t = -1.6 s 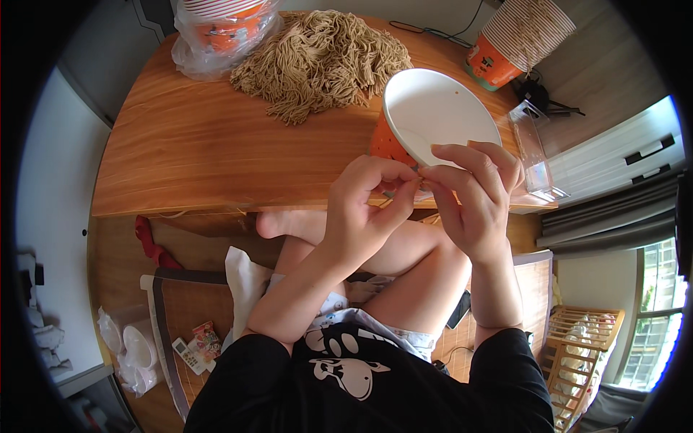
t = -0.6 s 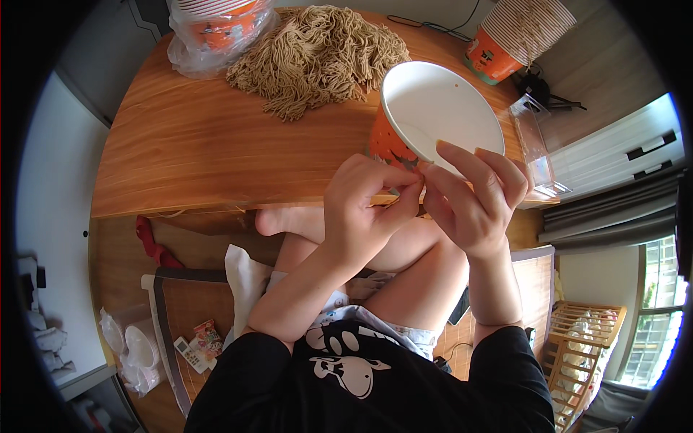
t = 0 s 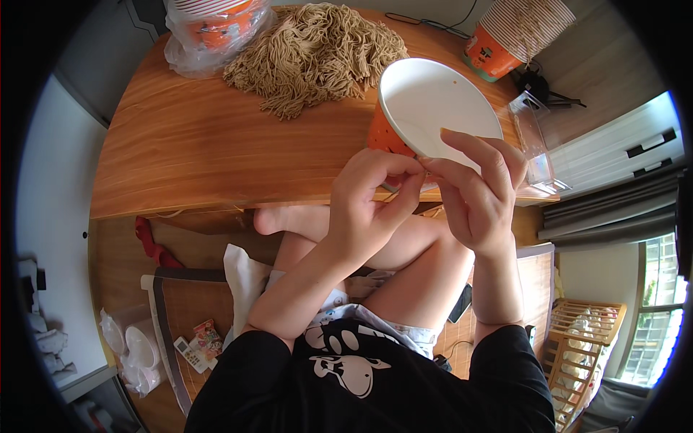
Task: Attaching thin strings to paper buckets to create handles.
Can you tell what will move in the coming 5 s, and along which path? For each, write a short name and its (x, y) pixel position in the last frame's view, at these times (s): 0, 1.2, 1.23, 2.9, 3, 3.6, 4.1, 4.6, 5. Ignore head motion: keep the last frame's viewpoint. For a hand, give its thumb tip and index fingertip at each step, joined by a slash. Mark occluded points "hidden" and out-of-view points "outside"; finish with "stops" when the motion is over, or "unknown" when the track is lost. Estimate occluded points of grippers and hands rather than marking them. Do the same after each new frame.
orange paper bucket: (435, 119) (434, 120) (434, 120) (442, 123) (443, 125) (440, 126) (433, 126) (368, 115) (386, 137)
thin tan string: (423, 166) (435, 169) (435, 169) (418, 174) (416, 174) (397, 183) (328, 82) (454, 88) (467, 157)
left hand: (414, 182)/(414, 171) (416, 179)/(416, 166) (415, 180)/(416, 166) (414, 181)/(419, 177) (414, 179)/(419, 176) (386, 191)/(393, 188) (313, 18)/(285, 11) (478, 109)/(492, 86) (455, 184)/(470, 152)
right hand: (432, 181)/(433, 161) (445, 172)/(450, 165) (444, 173)/(450, 167) (415, 191)/(415, 188) (414, 191)/(415, 186) (447, 205)/(464, 193) (495, 130)/(498, 110) (435, 160)/(457, 137) (444, 151)/(463, 132)

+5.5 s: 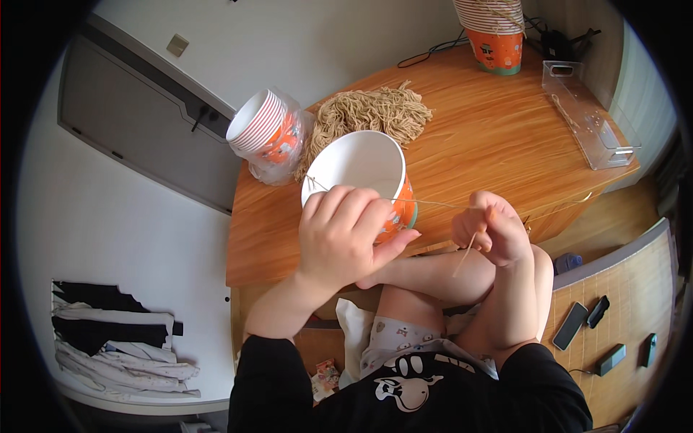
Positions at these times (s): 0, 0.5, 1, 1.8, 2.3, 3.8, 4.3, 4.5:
orange paper bucket: (363, 179) (369, 185) (366, 184) (385, 188) (387, 187) (379, 187) stops
thin tan string: (424, 202) (435, 162) (424, 169) (453, 166) (455, 166) (450, 173) (442, 174) (447, 171)
left hand: (409, 230)/(387, 213) (370, 231)/(367, 223) (363, 228)/(353, 217) (375, 228)/(373, 231) (375, 228)/(372, 230) (376, 250)/(373, 247) (398, 246)/(396, 241) (399, 246)/(397, 241)
right hand: (484, 207)/(479, 227) (536, 202)/(533, 201) (468, 264)/(465, 252) (410, 243)/(419, 239) (406, 242)/(414, 237) (412, 244)/(414, 236) (407, 253)/(403, 248) (408, 245)/(403, 244)

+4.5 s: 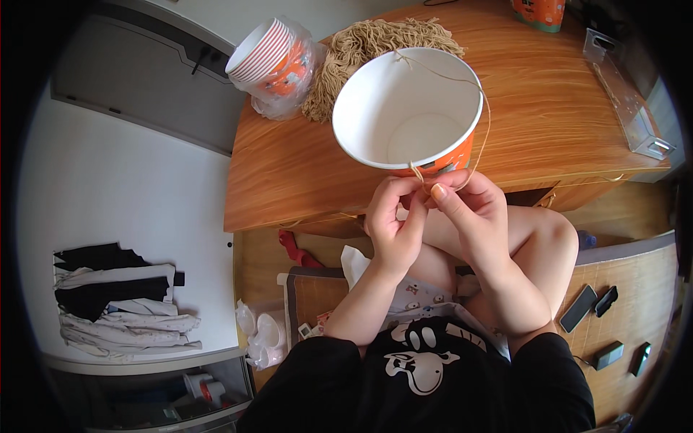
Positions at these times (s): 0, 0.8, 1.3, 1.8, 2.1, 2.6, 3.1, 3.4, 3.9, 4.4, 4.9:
orange paper bucket: (408, 114) (407, 111) (402, 109) (400, 108) (402, 109) (397, 99) (397, 99) (406, 100) (395, 103) stops
thin tan string: (488, 108) (484, 107) (477, 105) (472, 103) (477, 102) (469, 96) (466, 95) (467, 97) (464, 99) (464, 104) (466, 110)
left hand: (422, 190)/(421, 184) (413, 194)/(411, 190) (415, 200)/(411, 196) (409, 193)/(407, 189) (410, 189)/(409, 186) (384, 175)/(384, 168) (378, 124)/(391, 120) (379, 140)/(388, 144) (356, 157)/(352, 153) (390, 173)/(388, 166) (386, 177)/(390, 168)
right hand: (437, 189)/(431, 187) (444, 182)/(449, 171) (440, 179)/(442, 171) (437, 188)/(439, 182) (445, 180)/(446, 169) (437, 165)/(438, 160) (426, 183)/(430, 170) (427, 183)/(430, 171) (426, 180)/(432, 173) (417, 180)/(427, 170) (411, 186)/(416, 168)

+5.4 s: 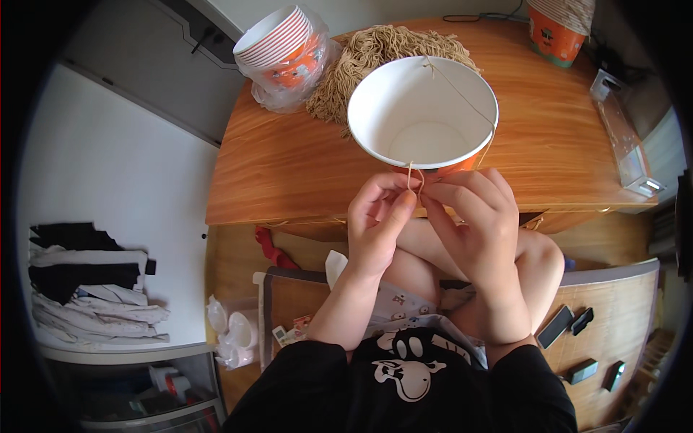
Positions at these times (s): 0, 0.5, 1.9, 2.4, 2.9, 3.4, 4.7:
orange paper bucket: (423, 117) (412, 119) (403, 122) stops
thin tan string: (492, 129) (483, 123) (464, 116) (464, 118) (461, 116) stops
left hand: (407, 195)/(404, 182) (411, 191)/(411, 181) (412, 197)/(404, 186) (414, 201)/(411, 187) (421, 204)/(415, 185) (412, 201)/(405, 190) (412, 198)/(406, 194)
right hand: (430, 203)/(430, 190) (431, 198)/(427, 187) (430, 198)/(417, 185) (437, 199)/(415, 183) (431, 195)/(415, 176) (436, 191)/(421, 178) (432, 195)/(425, 178)

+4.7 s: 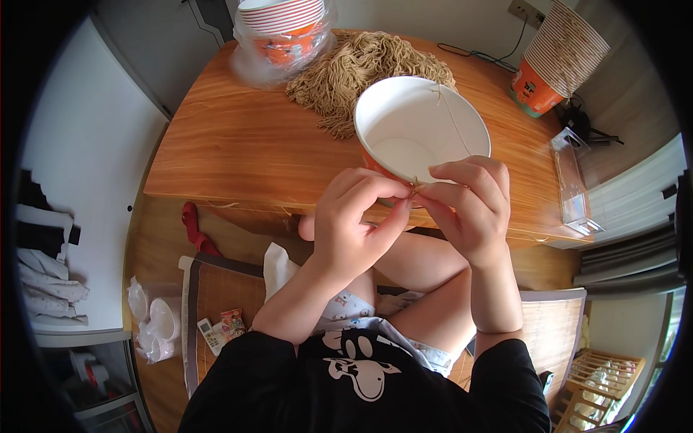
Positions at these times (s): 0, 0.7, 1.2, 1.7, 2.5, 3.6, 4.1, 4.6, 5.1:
orange paper bucket: (421, 133) (420, 134) (421, 134) (422, 136) (423, 137) (423, 136) (426, 138) (441, 141) (439, 146)
thin tan string: (463, 141) (466, 147) (465, 146) (463, 144) (465, 144) (468, 144) (483, 162) (484, 166) (485, 176)
right hand: (422, 201)/(425, 184) (423, 203)/(422, 185) (429, 198)/(429, 185) (428, 198)/(427, 187) (429, 198)/(427, 186) (433, 198)/(435, 190) (430, 208)/(432, 202) (426, 210)/(426, 205) (422, 213)/(428, 212)

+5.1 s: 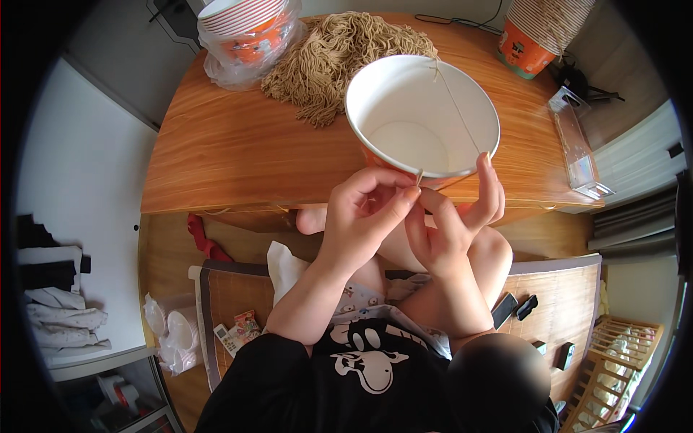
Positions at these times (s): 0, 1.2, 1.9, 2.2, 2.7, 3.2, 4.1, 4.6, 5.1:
orange paper bucket: (421, 119) (448, 128) (441, 128) (443, 123) (555, 75) hidden outside outside hidden
thin tan string: (475, 146) (509, 175) (468, 181) (446, 182) hidden hidden hidden hidden hidden
left hand: (407, 193)/(410, 182) (395, 161)/(402, 173) (401, 165)/(389, 169) (411, 174)/(368, 124) (413, 171)/(389, 117) (414, 162)/(415, 165) (421, 168)/(416, 168) (427, 170)/(422, 169) (236, 35)/(193, 40)
right hand: (412, 195)/(418, 193) (495, 179)/(504, 187) (495, 154)/(497, 140) (500, 149)/(512, 120) (561, 129)/(586, 129) unknown

